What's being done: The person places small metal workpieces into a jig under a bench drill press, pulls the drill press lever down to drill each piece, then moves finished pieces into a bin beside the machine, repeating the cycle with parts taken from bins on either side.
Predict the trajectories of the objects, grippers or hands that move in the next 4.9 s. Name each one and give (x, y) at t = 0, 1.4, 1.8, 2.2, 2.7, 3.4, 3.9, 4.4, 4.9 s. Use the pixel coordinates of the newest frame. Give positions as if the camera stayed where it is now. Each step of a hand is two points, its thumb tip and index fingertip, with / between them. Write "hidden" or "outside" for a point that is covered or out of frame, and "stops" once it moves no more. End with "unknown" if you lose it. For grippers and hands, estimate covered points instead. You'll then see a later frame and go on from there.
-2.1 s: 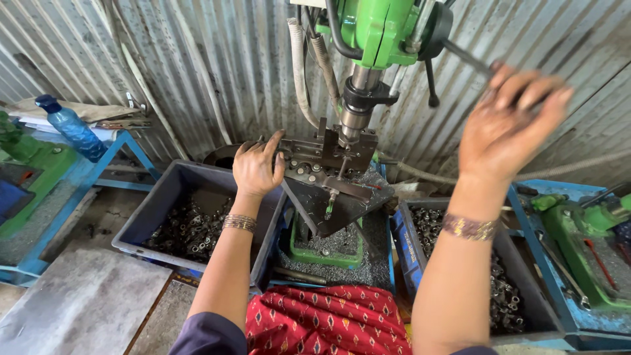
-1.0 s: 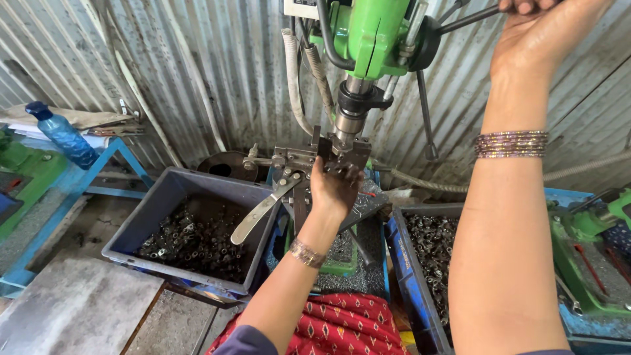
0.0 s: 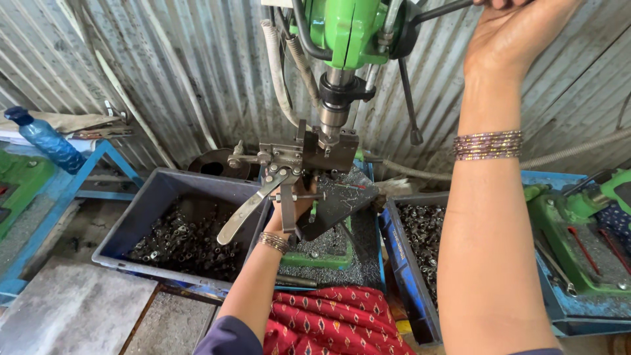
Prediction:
black drill press feed lever: (446, 10) (447, 11) (446, 11) (445, 11) (444, 11) (449, 16) (454, 20) (453, 26) (450, 29)
steel toggle clamp handle: (245, 212) (245, 212) (245, 212) (245, 212) (245, 212) (250, 172) stops
small metal workpiece: hidden hidden (348, 191) (331, 159) (326, 157) hidden hidden hidden hidden
left hand: (315, 178)/(301, 178) (315, 190)/(316, 178) (351, 198)/(344, 187) (324, 161)/(312, 161) (344, 169)/(348, 168) (269, 157)/(259, 130) (267, 155)/(259, 133) (264, 153)/(258, 133) (261, 154)/(256, 135)

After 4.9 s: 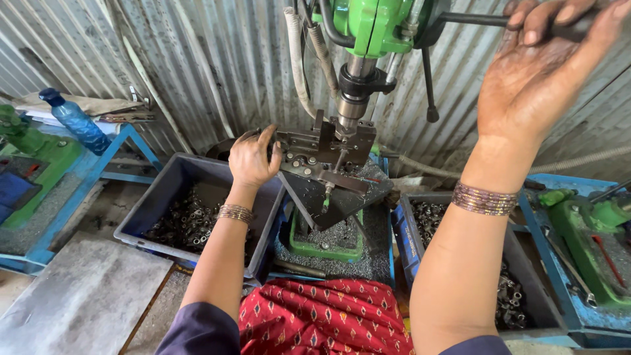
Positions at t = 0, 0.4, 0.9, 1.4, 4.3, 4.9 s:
black drill press feed lever: (479, 20) (478, 22) (477, 25) (478, 31) hidden outside
steel toggle clamp handle: (262, 158) (261, 158) (261, 158) (261, 158) (261, 196) (261, 196)
small metal workpiece: hidden hidden hidden hidden (360, 160) (344, 146)
left hand: (277, 143)/(273, 124) (276, 143)/(273, 125) (275, 144)/(272, 126) (276, 144)/(273, 127) (364, 167)/(363, 159) (346, 148)/(357, 151)
right hand: (625, 29)/(565, 41) (617, 38)/(556, 54) (611, 50)/(550, 67) (608, 57)/(546, 77) unknown

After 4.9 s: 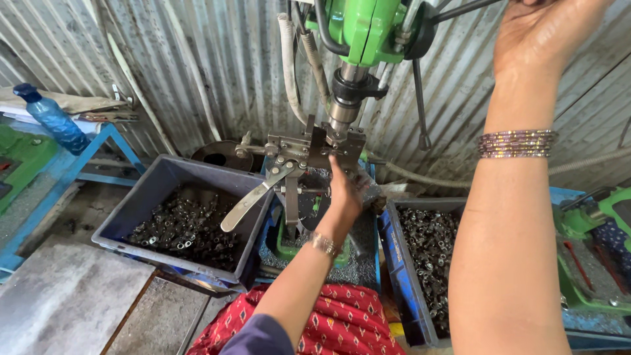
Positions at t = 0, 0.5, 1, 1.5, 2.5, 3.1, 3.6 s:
black drill press feed lever: (465, 9) (460, 10) (473, 28) (471, 33) (467, 39) (466, 43) (457, 64)
steel toggle clamp handle: (248, 200) (241, 186) (254, 165) stops
left hand: (335, 153)/(346, 157) (265, 158)/(244, 134) (280, 155)/(270, 125) (273, 154)/(270, 125) (270, 154)/(270, 124) (271, 155)/(270, 124) (278, 155)/(271, 122)
right hand: outside outside (596, 16)/(555, 45) (589, 32)/(543, 63) (583, 51)/(534, 79) (582, 65)/(530, 91) (555, 99)/(510, 119)

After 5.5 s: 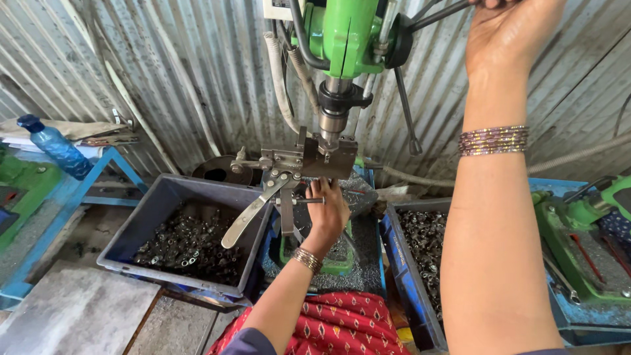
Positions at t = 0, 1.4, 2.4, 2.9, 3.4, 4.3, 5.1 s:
black drill press feed lever: (442, 15) (443, 15) (447, 25) (447, 39) (446, 43) (445, 47) (440, 62)
steel toggle clamp handle: (247, 215) (247, 215) (253, 177) stops
small metal workpiece: (322, 180) (329, 160) hidden hidden hidden hidden hidden
left hand: (342, 199)/(334, 182) (329, 159)/(337, 163) (274, 165)/(263, 140) (271, 163)/(261, 141) stops
right hand: outside outside outside/(536, 18) (573, 28)/(525, 49) (573, 41)/(523, 62) (562, 55)/(514, 78) (538, 92)/(496, 111)

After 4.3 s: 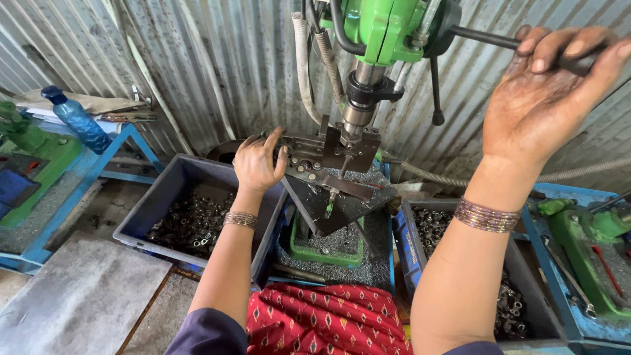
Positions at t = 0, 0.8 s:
black drill press feed lever: (488, 37) (479, 53)
right hand: (624, 53)/(563, 75) (587, 92)/(536, 111)

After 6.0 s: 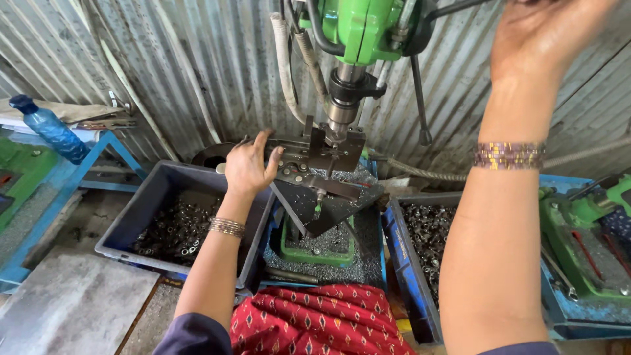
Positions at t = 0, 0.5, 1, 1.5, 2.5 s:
black drill press feed lever: (461, 6) (472, 21) (470, 26) (468, 28) (465, 35)
right hand: outside (613, 13)/(554, 40) (598, 25)/(542, 51) (591, 35)/(534, 61) (582, 57)/(527, 82)

